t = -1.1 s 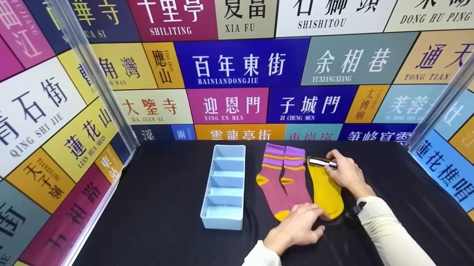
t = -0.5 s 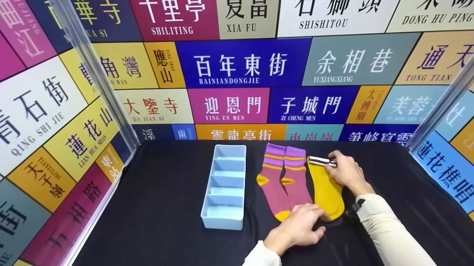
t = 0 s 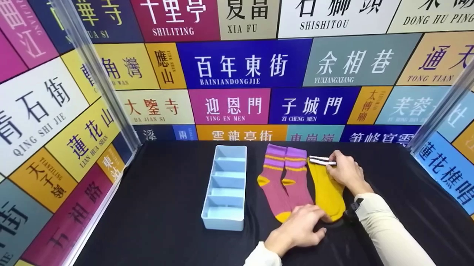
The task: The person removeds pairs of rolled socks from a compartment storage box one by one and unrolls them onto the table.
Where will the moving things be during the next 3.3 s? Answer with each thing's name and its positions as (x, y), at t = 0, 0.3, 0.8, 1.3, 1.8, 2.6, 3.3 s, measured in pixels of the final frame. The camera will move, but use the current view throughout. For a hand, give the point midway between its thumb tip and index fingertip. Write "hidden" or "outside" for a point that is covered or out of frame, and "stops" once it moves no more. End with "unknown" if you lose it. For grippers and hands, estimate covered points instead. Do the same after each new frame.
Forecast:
yellow sock with black-and-white striped cuff: (327, 188) (327, 187) (328, 187) (329, 186) (336, 183) (342, 183) (354, 189)
left hand: (332, 223) (332, 222) (332, 223) (324, 209) (326, 212) (332, 221) (331, 222)
right hand: (333, 160) (333, 160) (331, 156) (339, 163) (349, 162) (357, 191) (373, 203)

